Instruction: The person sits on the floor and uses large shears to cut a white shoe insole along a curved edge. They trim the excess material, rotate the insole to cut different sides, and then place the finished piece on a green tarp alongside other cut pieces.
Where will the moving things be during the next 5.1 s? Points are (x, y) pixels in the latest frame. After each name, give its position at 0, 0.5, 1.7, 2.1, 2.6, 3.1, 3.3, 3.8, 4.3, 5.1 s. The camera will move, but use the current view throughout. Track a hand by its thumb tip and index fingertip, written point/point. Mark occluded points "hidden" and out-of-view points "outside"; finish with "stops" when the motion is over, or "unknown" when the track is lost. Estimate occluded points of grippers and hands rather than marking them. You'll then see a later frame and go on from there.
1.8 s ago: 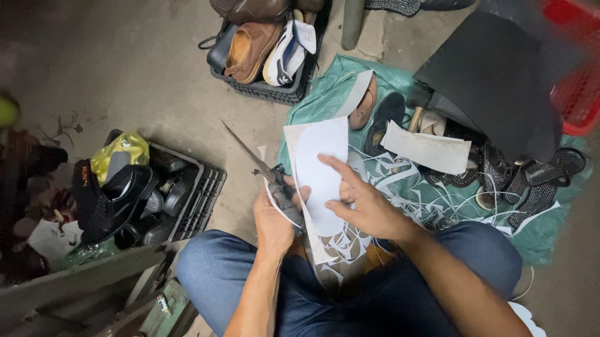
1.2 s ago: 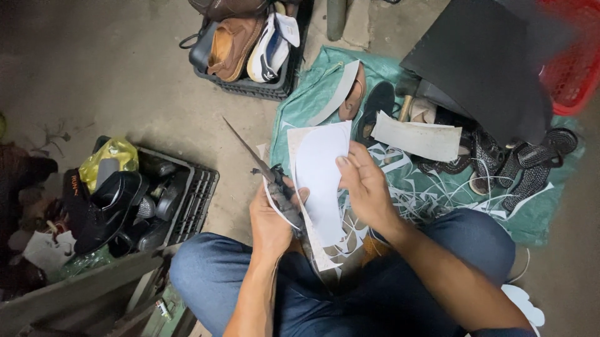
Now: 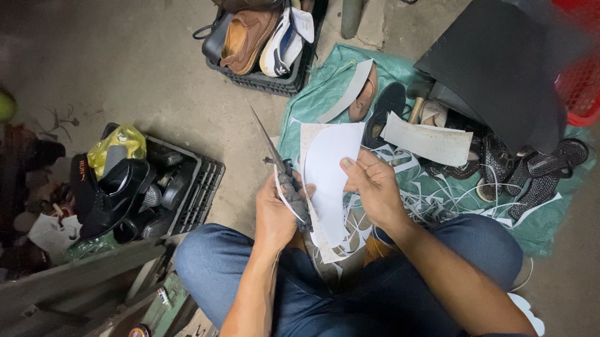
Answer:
large shears with wrapped handles: (281, 168) (280, 167) (230, 164) (234, 167) (278, 181) (307, 200) (314, 205) (317, 200) (308, 188) (309, 190)
white insole template: (330, 180) (331, 175) (279, 141) (284, 147) (331, 182) (360, 158) (364, 156) (359, 162) (341, 185) (341, 184)
beige sheet cut to an insole: (305, 167) (307, 167) (246, 131) (249, 135) (304, 169) (336, 148) (341, 144) (338, 139) (318, 174) (317, 176)
left hand: (314, 186)/(300, 184) (316, 186)/(301, 181) (275, 162)/(260, 165) (278, 166)/(263, 169) (319, 194)/(304, 191) (325, 227)/(312, 218) (316, 235)/(311, 223) (314, 235)/(310, 216) (313, 221)/(303, 200) (313, 225)/(300, 199)
right hand: (344, 159)/(335, 150) (346, 156)/(336, 154) (311, 210)/(316, 161) (309, 214)/(316, 155) (341, 164)/(337, 154) (378, 138)/(373, 128) (380, 137)/(377, 117) (373, 134)/(370, 126) (345, 161)/(339, 155) (346, 161)/(338, 153)

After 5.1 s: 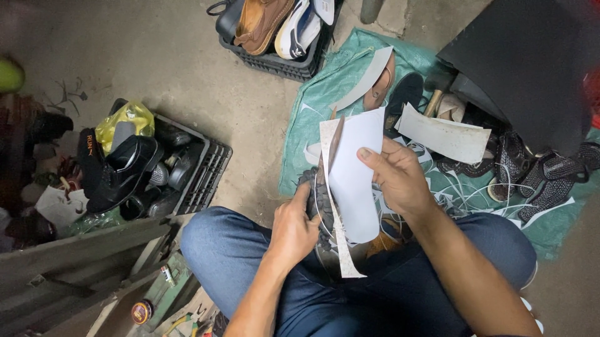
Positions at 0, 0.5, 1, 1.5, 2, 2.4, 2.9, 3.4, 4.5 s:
large shears with wrapped handles: (321, 178) (319, 173) (318, 176) (316, 182) (314, 186) (295, 171) (305, 141) (271, 134) (358, 205)
white insole template: (354, 174) (358, 177) (372, 179) (380, 182) (375, 188) (377, 185) (358, 173) (394, 157) (473, 219)
left hand: (323, 214)/(311, 187) (319, 210)/(306, 180) (314, 216)/(302, 186) (306, 221)/(299, 197) (302, 224)/(298, 197) (312, 194)/(312, 174) (320, 164)/(311, 158) (321, 141)/(310, 136) (351, 251)/(349, 210)
right hand: (362, 150)/(354, 142) (360, 154)/(352, 149) (367, 162)/(360, 159) (367, 166)/(362, 168) (362, 176)/(360, 185) (363, 173)/(359, 179) (362, 151)/(371, 136) (347, 174)/(349, 154) (416, 201)/(410, 208)

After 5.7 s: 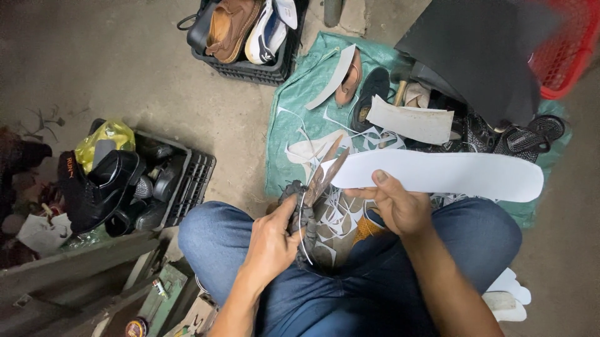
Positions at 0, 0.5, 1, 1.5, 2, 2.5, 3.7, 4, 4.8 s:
large shears with wrapped handles: (312, 191) (315, 191) (310, 193) (310, 197) (306, 204) (290, 195) (306, 204) (305, 206) (303, 210)
white insole template: (433, 173) (422, 171) (423, 179) (430, 178) (429, 185) (426, 160) (412, 186) (415, 184) (397, 182)
left hand: (302, 228)/(297, 194) (312, 231)/(297, 191) (299, 233)/(291, 191) (293, 236)/(290, 200) (289, 234)/(289, 201) (279, 231)/(296, 207) (287, 230)/(286, 202) (283, 233)/(285, 208) (282, 236)/(289, 214)
right hand: (382, 180)/(370, 169) (368, 179)/(374, 200) (365, 191)/(363, 181) (370, 183)/(370, 188) (367, 190)/(358, 204) (369, 178)/(368, 176) (350, 192)/(348, 198) (357, 197)/(355, 198) (355, 200)/(347, 197)

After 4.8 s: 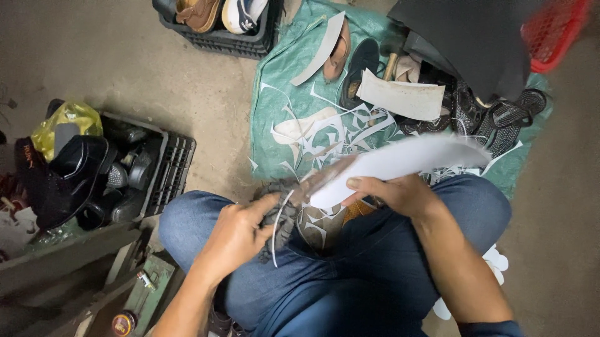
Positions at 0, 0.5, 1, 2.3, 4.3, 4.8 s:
large shears with wrapped handles: (298, 195) (288, 132) (272, 134) (303, 138) hidden (248, 114)
white insole template: (398, 163) (370, 136) (338, 152) (330, 205) hidden (332, 143)
beige sheet cut to an insole: hidden hidden hidden hidden (531, 310) (499, 273)
left hand: (277, 223)/(283, 200) (307, 161)/(303, 149) (296, 162)/(295, 155) (318, 161)/(306, 154) unknown
right hand: (354, 183)/(345, 180) (339, 157)/(332, 148) (367, 124)/(359, 126) (318, 162)/(318, 166) outside (565, 206)/(542, 183)

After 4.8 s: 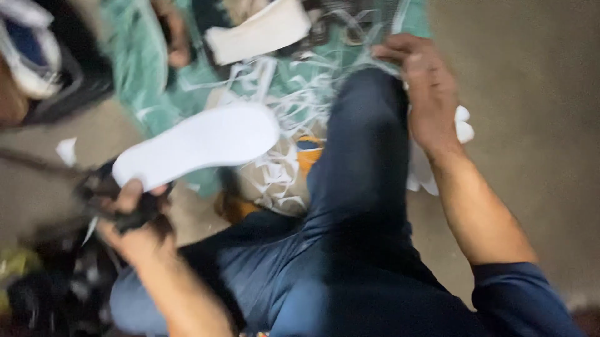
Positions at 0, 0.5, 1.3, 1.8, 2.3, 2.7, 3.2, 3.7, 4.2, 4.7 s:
large shears with wrapped handles: (89, 183) (180, 184) hidden hidden (233, 188) stops
white insole template: (197, 144) (209, 133) (189, 183) (36, 192) (37, 191) (25, 186) (21, 188) (20, 193) outside outside
off-white insole: (206, 127) (206, 127) (206, 127) (206, 127) (206, 127) (206, 127) (202, 136) (217, 105) (223, 104) (250, 101)
left hand: (135, 182)/(122, 179) (186, 176)/(187, 181) (174, 186)/(176, 181) (28, 205)/(28, 207) (32, 202)/(32, 200) (22, 200)/(21, 197) (16, 201)/(17, 198) (16, 206)/(16, 201) outside outside
right hand: (410, 61)/(387, 49) (234, 112)/(229, 99) (200, 138)/(194, 124) (243, 61)/(233, 35) (242, 70)/(215, 40) (205, 117)/(196, 114) (211, 111)/(207, 111) (244, 108)/(233, 92) (204, 111)/(203, 96) (274, 105)/(283, 101)

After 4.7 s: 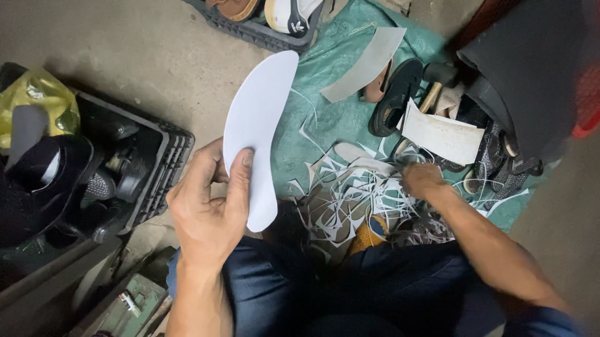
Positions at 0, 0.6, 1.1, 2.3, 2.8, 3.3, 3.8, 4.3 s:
white insole template: (255, 136) (248, 137) (246, 137) (283, 157) (322, 184) (320, 179) (342, 193) (330, 211)
beige rectangular sheet: (442, 134) (442, 134) (442, 134) (442, 134) (442, 134) (436, 130) (448, 136) (450, 160)
left hand: (242, 152)/(237, 147) (238, 154)/(232, 144) (238, 159)/(227, 148) (271, 177)/(260, 161) (312, 190)/(306, 183) (314, 185)/(305, 178) (334, 197)/(323, 195) (310, 208)/(305, 208)
right hand: (402, 184)/(409, 187) (302, 146)/(308, 124) (393, 179)/(374, 167) (391, 141)/(406, 113) (441, 147)/(439, 141) (467, 153)/(472, 161) (484, 161)/(485, 162) (575, 163)/(560, 149)

